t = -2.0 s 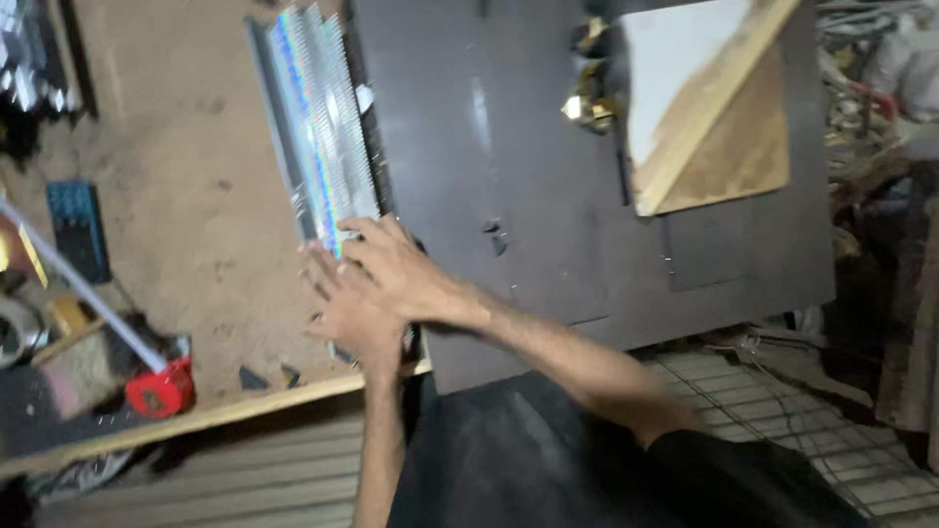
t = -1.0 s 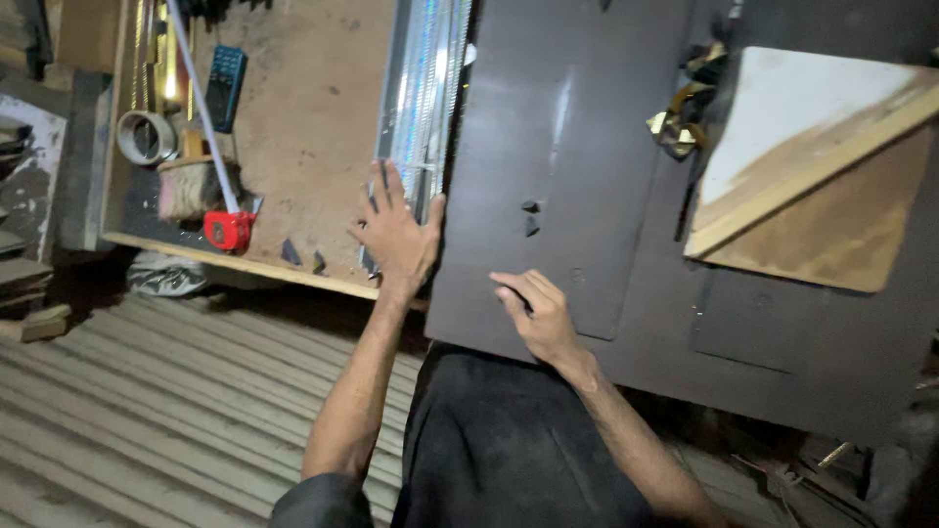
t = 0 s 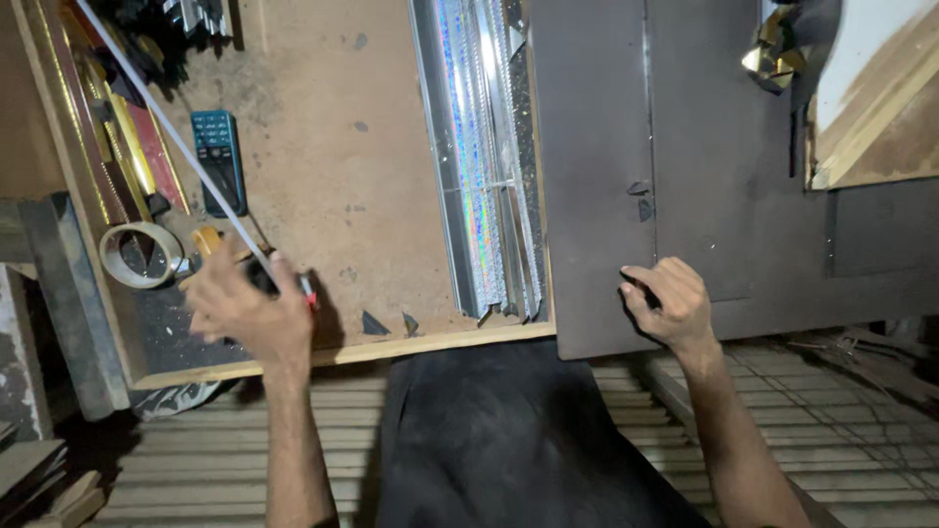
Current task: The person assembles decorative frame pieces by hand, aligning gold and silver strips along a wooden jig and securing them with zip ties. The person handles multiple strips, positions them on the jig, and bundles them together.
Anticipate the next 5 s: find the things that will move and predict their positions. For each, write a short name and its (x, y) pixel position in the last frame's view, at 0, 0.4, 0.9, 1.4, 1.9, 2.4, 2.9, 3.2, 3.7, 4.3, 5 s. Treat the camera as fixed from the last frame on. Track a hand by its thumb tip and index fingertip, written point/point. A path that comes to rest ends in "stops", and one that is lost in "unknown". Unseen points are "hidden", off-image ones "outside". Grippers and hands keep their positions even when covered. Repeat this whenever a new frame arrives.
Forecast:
left hand: (280, 259)/(230, 242) (383, 189)/(378, 169) outside outside outside outside (523, 65)/(491, 17) (502, 19)/(495, 33) (522, 251)/(517, 237) (500, 233)/(479, 220) (489, 228)/(482, 217)
right hand: (623, 280)/(629, 272) (624, 272)/(627, 266) (624, 274)/(627, 274) (622, 282)/(630, 282) (622, 274)/(626, 277) (621, 274)/(625, 280) (621, 276)/(626, 280) (630, 265)/(633, 261) (540, 255)/(545, 237) (512, 220)/(524, 222) (503, 218)/(517, 225)

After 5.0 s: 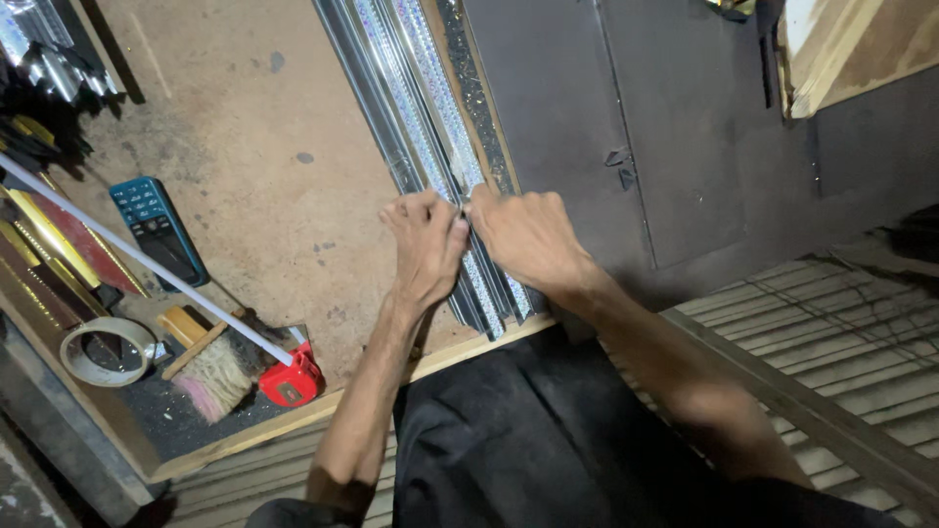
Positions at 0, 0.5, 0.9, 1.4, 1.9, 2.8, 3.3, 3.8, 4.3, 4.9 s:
left hand: (462, 222)/(453, 211) (446, 211)/(442, 205) (442, 196)/(436, 190) (436, 199)/(431, 201) (433, 203)/(431, 204) (432, 199)/(432, 197) (432, 192)/(432, 194) (425, 180)/(425, 178) (425, 204)/(420, 195) (423, 218)/(420, 209)
right hand: (476, 211)/(491, 213) (475, 210)/(485, 208) (482, 232)/(487, 229) (477, 230)/(480, 228) (475, 241)/(474, 235) (470, 210)/(481, 204) (478, 227)/(487, 223) (471, 240)/(478, 237) (450, 255)/(486, 163) (433, 190)/(419, 180)

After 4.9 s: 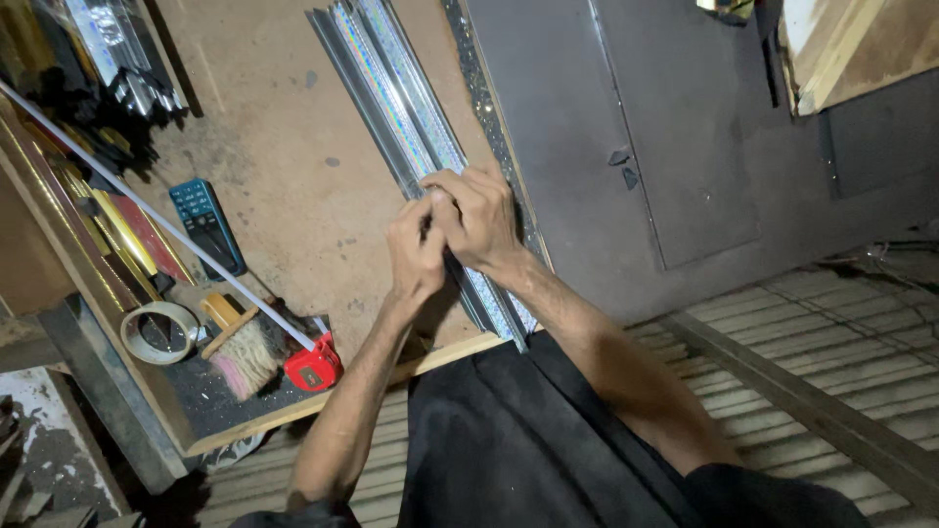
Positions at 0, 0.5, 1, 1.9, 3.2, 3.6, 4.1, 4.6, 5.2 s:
wooden mitre jig with diagonal fence: (858, 41) (858, 41) (858, 41) (858, 41) (858, 41) (858, 41) (886, 26) (788, 64) (810, 56)
holographic silver strip: hidden hidden hidden (360, 57) (495, 60) (540, 158) (705, 171) (723, 143) (781, 27)
left hand: (436, 219)/(435, 212) (360, 162)/(380, 173) (336, 199)/(309, 194) (415, 183)/(394, 175) (483, 157)/(466, 150) (572, 253)/(554, 245) (721, 231)/(705, 220) (743, 173)/(728, 162) (722, 179)/(707, 177)
right hand: (442, 190)/(431, 182) (477, 217)/(489, 217) (603, 223)/(614, 222) (838, 231)/(848, 233) outside outside (860, 79)/(853, 44) (778, 89)/(757, 83) (825, 71)/(813, 22)

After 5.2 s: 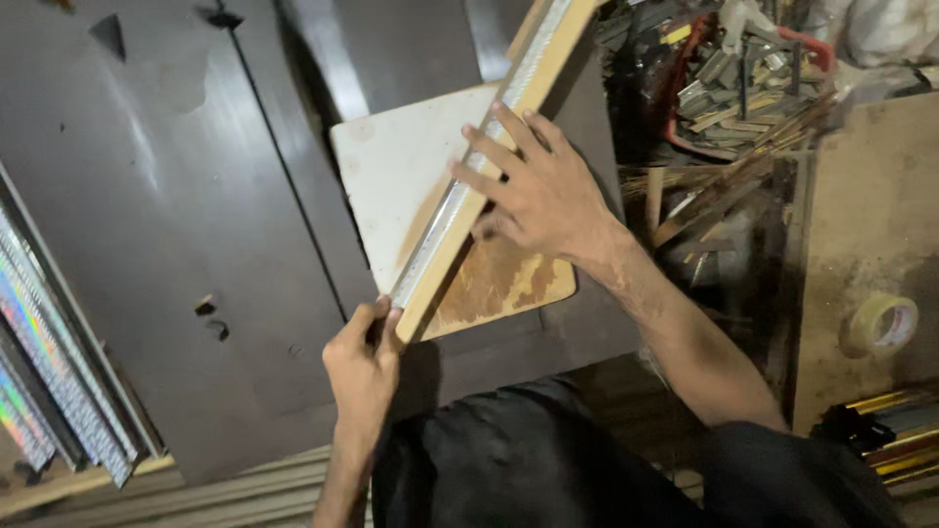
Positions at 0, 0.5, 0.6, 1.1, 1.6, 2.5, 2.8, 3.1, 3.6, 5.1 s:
bundle of holographic silver strips: (51, 352) (51, 352) (51, 352) (76, 267) (83, 266) (58, 281) stops
wooden mitre jig with diagonal fence: (455, 208) (438, 80) (444, 120) (469, 186) (455, 187) (455, 191) (401, 28) (427, 179) (449, 175) (449, 175)
holographic silver strip: (477, 158) (417, 38) (487, 40) (507, 114) (505, 303) (488, 373) stops
holographic silver strip: hidden hidden hidden hidden outside (467, 124) (296, 21) (393, 132) hidden (532, 338)
holographic silver strip: hidden hidden hidden hidden hidden hidden (146, 217) (186, 284) (358, 297) (512, 245)
left hand: (389, 314)/(383, 308) (65, 302)/(41, 288) outside (130, 286)/(55, 276) (84, 312)/(76, 314) (396, 302)/(384, 288) (208, 301)/(169, 299) (207, 324)/(174, 320) (357, 356)/(351, 339) (168, 351)/(166, 345)
right hand: (474, 223)/(457, 175) (424, 64)/(430, 66) (437, 134)/(441, 133) (473, 219)/(444, 204) (441, 329)/(436, 324) (488, 220)/(458, 179) (406, 45)/(392, 38) (444, 202)/(426, 163) (425, 350)/(408, 341) (450, 291)/(443, 281)

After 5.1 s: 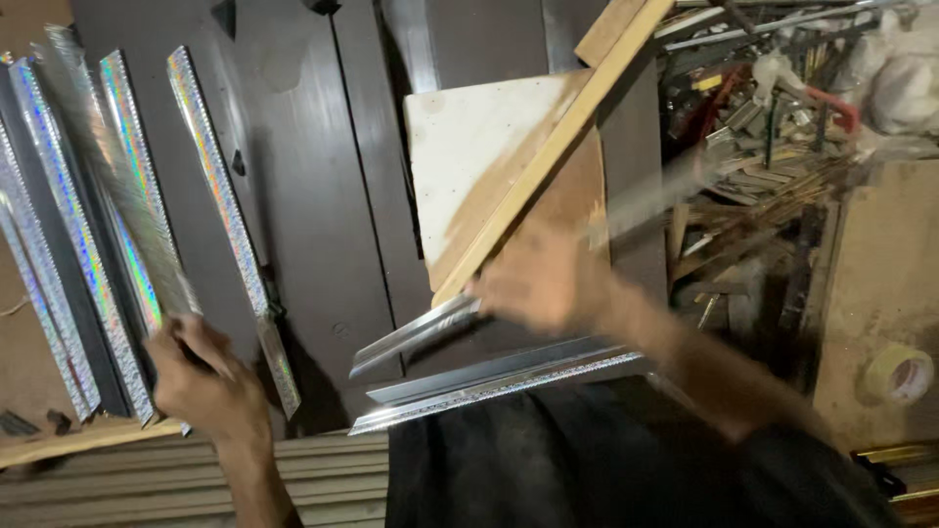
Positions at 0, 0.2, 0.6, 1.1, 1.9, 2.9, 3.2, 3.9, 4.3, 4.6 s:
wooden mitre jig with diagonal fence: (506, 183) (506, 183) (516, 194) (487, 84) (506, 187) (493, 73) (506, 155) (515, 177) (510, 184) (502, 129)
holographic silver strip: (543, 261) (519, 335) (517, 340) (517, 340) (517, 340) (517, 340) (517, 340) hidden hidden hidden
holographic silver strip: (139, 235) (343, 311) (522, 160) (500, 26) (523, 322) hidden hidden hidden hidden hidden
holographic silver strip: hidden hidden (158, 232) (158, 232) (162, 213) (495, 32) (542, 94) hidden hidden hidden
holographic silver strip: (230, 227) (230, 227) (230, 227) (230, 227) (230, 227) (230, 227) (245, 225) (483, 251) (535, 134) (529, 84)
left hand: (200, 323)/(198, 317) (346, 344)/(319, 324) (419, 291)/(407, 278) (352, 253)/(332, 244) (211, 325)/(181, 322) (330, 248)/(314, 247) (261, 283)/(223, 282) (436, 320)/(412, 303) (437, 274)/(422, 269) (351, 298)/(345, 299)
right hand: (482, 298)/(477, 286) (473, 341)/(452, 339) (519, 137)/(521, 119) (491, 83)/(485, 82) (475, 335)/(452, 327) (486, 101)/(462, 97) (488, 171)/(482, 152) (456, 294)/(454, 272) (519, 172)/(521, 134) (488, 160)/(471, 114)

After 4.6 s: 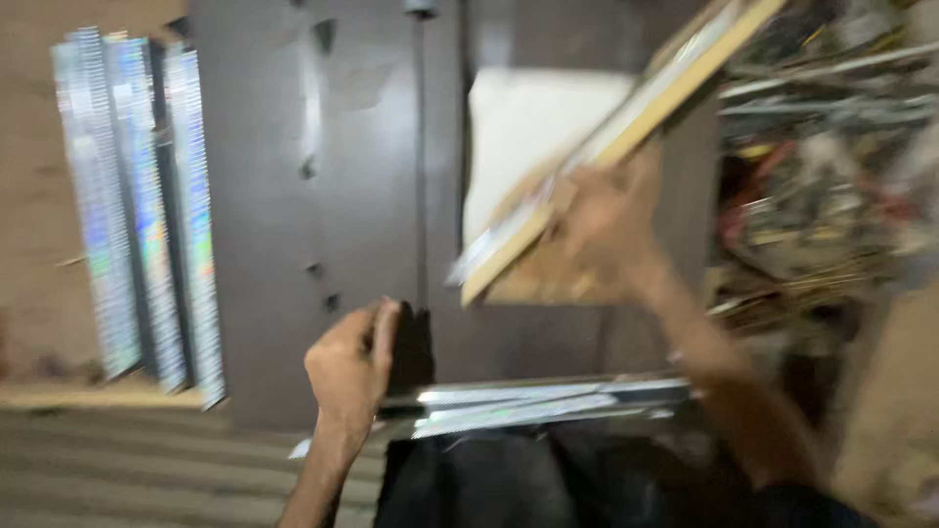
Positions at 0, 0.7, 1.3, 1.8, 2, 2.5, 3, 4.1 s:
wooden mitre jig with diagonal fence: (565, 188) (551, 218) stops
holographic silver strip: (594, 147) (529, 242) hidden hidden hidden hidden hidden hidden
bunch of cut silver strips: (536, 406) (495, 399) (557, 406) (530, 376) (534, 390) (501, 427) (750, 442) outside
left hand: (393, 321)/(385, 319) (382, 415)/(376, 398) (466, 410)/(469, 343) (456, 381)/(468, 339) (456, 388)/(471, 345) (478, 375)/(476, 354) (560, 430)/(572, 384) (737, 408)/(752, 388)
right hand: (544, 212)/(536, 168) (535, 249)/(533, 242) (547, 337)/(553, 309) (644, 428)/(661, 415) (649, 472)/(724, 467) (438, 451)/(505, 376) (636, 389)/(677, 385) (851, 395)/(856, 388)

